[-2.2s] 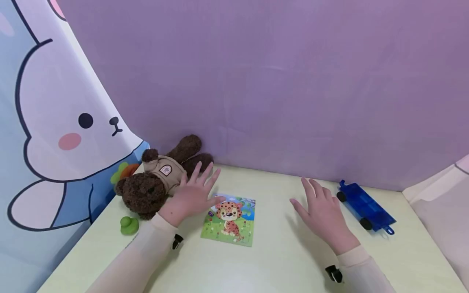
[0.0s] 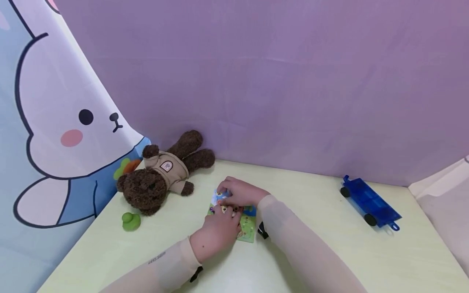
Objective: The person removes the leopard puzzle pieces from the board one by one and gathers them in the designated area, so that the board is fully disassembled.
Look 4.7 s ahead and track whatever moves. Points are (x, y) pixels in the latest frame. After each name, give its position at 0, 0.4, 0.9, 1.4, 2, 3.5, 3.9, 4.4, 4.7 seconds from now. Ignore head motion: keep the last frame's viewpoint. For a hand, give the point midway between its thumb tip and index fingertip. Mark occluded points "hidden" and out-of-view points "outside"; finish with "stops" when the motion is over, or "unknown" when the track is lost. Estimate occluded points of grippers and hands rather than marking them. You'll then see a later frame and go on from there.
puzzle piece with bee and leopard ear: (219, 197) (219, 197) (219, 196) (219, 196) (218, 197) (223, 194) (238, 189) (261, 190) (270, 199)
right hand: (216, 198) (216, 199) (216, 198) (216, 197) (217, 195) (220, 187) (235, 183) (258, 184) (267, 193)

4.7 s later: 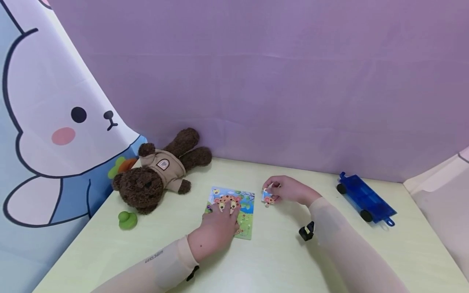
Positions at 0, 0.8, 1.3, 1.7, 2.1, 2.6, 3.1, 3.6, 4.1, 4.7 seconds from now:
right hand: (265, 191) (266, 195) (265, 194) (265, 193) (259, 182) (236, 183) (225, 191) (223, 194) (224, 197) (223, 198)

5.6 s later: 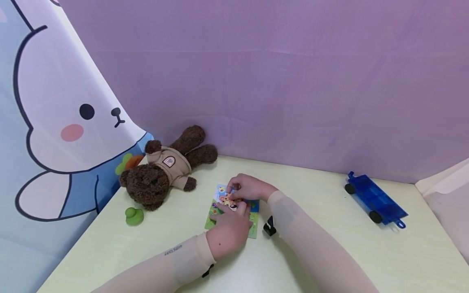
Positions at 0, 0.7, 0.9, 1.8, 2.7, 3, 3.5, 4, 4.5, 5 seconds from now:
puzzle piece with leopard forehead: (233, 195) (234, 195) (234, 195) (239, 192) (273, 188) (290, 191) (297, 203) (297, 204) (297, 207) (292, 209)
right hand: (227, 197) (227, 195) (227, 194) (231, 188) (265, 184) (280, 190) (286, 202) stops

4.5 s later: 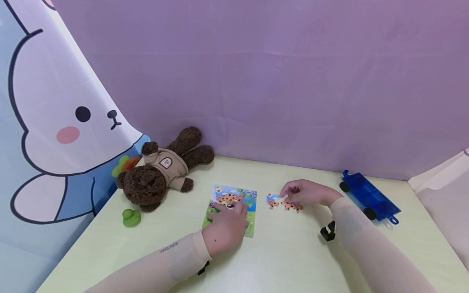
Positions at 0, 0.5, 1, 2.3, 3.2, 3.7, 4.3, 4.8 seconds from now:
puzzle piece with blue sky and leaves: (249, 199) (249, 199) (249, 199) (248, 199) (249, 198) (250, 197) (249, 195) (269, 189)
right hand: (282, 200) (283, 199) (278, 188) (244, 199) (246, 198) (246, 194) (245, 194) (266, 184)

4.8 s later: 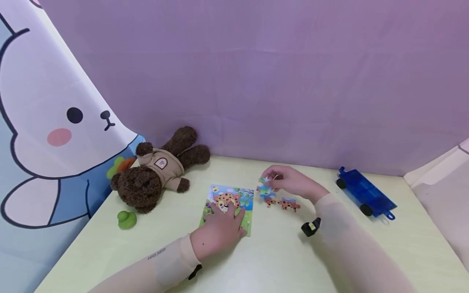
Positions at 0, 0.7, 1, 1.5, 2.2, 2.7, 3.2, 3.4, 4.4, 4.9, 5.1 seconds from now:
puzzle piece with blue sky and leaves: (265, 188) (306, 186) (314, 192) (314, 205) (312, 207) stops
right hand: (262, 182) (306, 181) (313, 188) (312, 200) (310, 204) (309, 204) (309, 203) (308, 199) (247, 189) (218, 186) (213, 188)

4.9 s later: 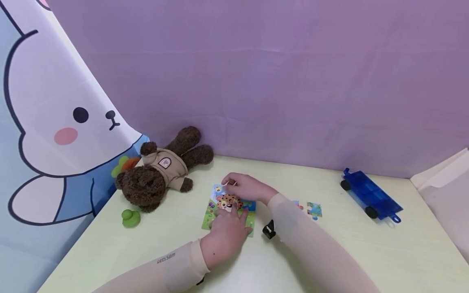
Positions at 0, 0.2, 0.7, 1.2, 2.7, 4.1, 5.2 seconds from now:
puzzle piece with grass and flowers: (213, 206) (213, 206) (213, 206) (214, 206) (215, 201) (267, 193) (273, 218)
right hand: (221, 186) (216, 188) (214, 198) (213, 199) (213, 198) (266, 189) (268, 216)

